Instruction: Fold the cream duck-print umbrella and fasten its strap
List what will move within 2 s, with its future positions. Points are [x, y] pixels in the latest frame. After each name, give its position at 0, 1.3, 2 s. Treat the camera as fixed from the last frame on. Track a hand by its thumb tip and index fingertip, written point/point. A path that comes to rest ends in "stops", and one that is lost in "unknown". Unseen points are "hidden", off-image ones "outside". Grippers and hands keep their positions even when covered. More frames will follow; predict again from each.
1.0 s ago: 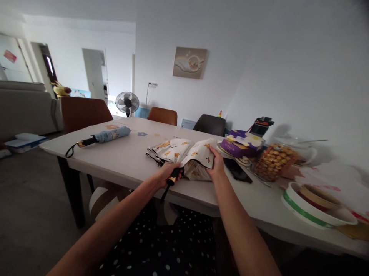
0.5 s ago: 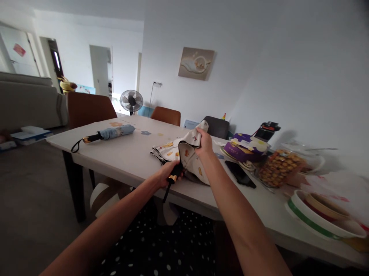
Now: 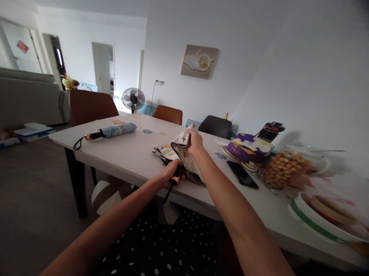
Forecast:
left hand: [182, 162]/[186, 168] [175, 157]/[177, 161] [179, 160]/[180, 164]
right hand: [186, 130]/[188, 131] [205, 152]/[206, 154] [210, 142]/[210, 143]

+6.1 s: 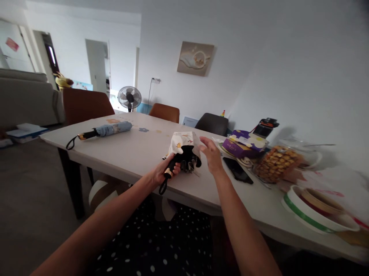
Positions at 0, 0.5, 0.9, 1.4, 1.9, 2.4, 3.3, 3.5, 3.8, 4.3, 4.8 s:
cream duck-print umbrella: [182, 151] [184, 152] [179, 150] [177, 150] [173, 151] [175, 150] [188, 156] [189, 155] [180, 149] [168, 149] [172, 149]
left hand: [174, 155]/[176, 161] [176, 157]/[179, 161] [175, 157]/[179, 161] [174, 158]/[178, 160] [174, 158]/[178, 160] [181, 152]/[183, 162] [188, 167]/[185, 173] [188, 167]/[185, 173] [177, 157]/[176, 162] [170, 154]/[171, 157] [177, 156]/[176, 158]
right hand: [199, 146]/[199, 137] [188, 128]/[183, 129] [168, 119]/[165, 112] [193, 147]/[194, 148] [172, 146]/[173, 151] [181, 150]/[176, 146] [187, 130]/[192, 128] [189, 120]/[192, 123] [192, 114]/[192, 115] [185, 148]/[182, 145] [177, 157]/[174, 154]

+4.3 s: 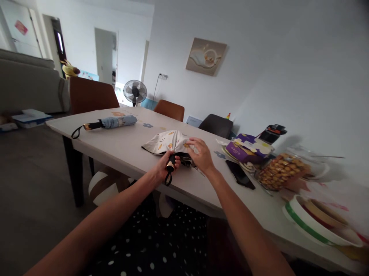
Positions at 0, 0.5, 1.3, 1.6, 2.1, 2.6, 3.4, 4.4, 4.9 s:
cream duck-print umbrella: [173, 147] [177, 147] [180, 147] [182, 149] [180, 151] [180, 150] [181, 149] [179, 151] [183, 152]
left hand: [175, 152]/[176, 155] [182, 155]/[181, 157] [177, 150]/[178, 152] [176, 155]/[178, 157] [179, 156]/[182, 160] [180, 155]/[184, 160] [183, 153]/[187, 159] [178, 155]/[180, 158] [180, 156]/[183, 160]
right hand: [191, 147]/[187, 144] [182, 156]/[178, 153] [219, 149]/[217, 145] [220, 149]/[219, 147] [207, 149]/[207, 145] [184, 157]/[182, 152] [186, 156]/[179, 157] [206, 150]/[204, 152] [195, 121]/[196, 120]

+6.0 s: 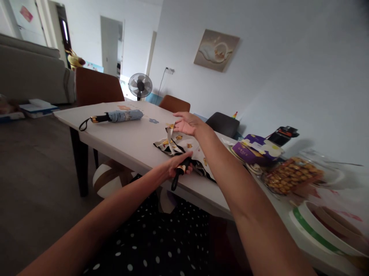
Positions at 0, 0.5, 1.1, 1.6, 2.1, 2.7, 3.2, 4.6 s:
cream duck-print umbrella: [184, 150] [188, 151] [187, 151] [191, 152] [190, 150] [187, 148] [180, 148] [196, 147]
right hand: [174, 114]/[173, 115] [199, 126]/[201, 122] [216, 156]/[218, 164] [225, 152]/[219, 153] [220, 155]/[217, 153] [213, 127]/[216, 124] [188, 129]/[190, 125] unknown

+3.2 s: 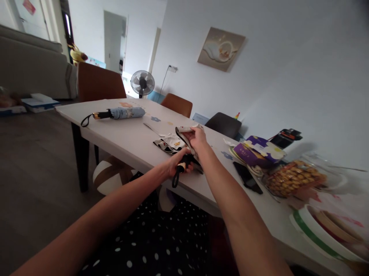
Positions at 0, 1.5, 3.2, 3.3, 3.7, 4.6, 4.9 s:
cream duck-print umbrella: [182, 147] [198, 147] [195, 150] [194, 150] [196, 151] [193, 150] [188, 148]

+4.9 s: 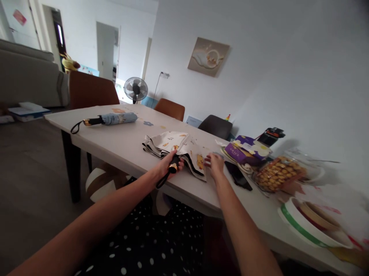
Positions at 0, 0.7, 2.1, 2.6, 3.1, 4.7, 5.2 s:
right hand: [209, 153]/[210, 153] [209, 150]/[208, 150] [180, 126]/[182, 124] [189, 134]/[186, 131] [181, 148]/[180, 142] [207, 149]/[206, 154] unknown

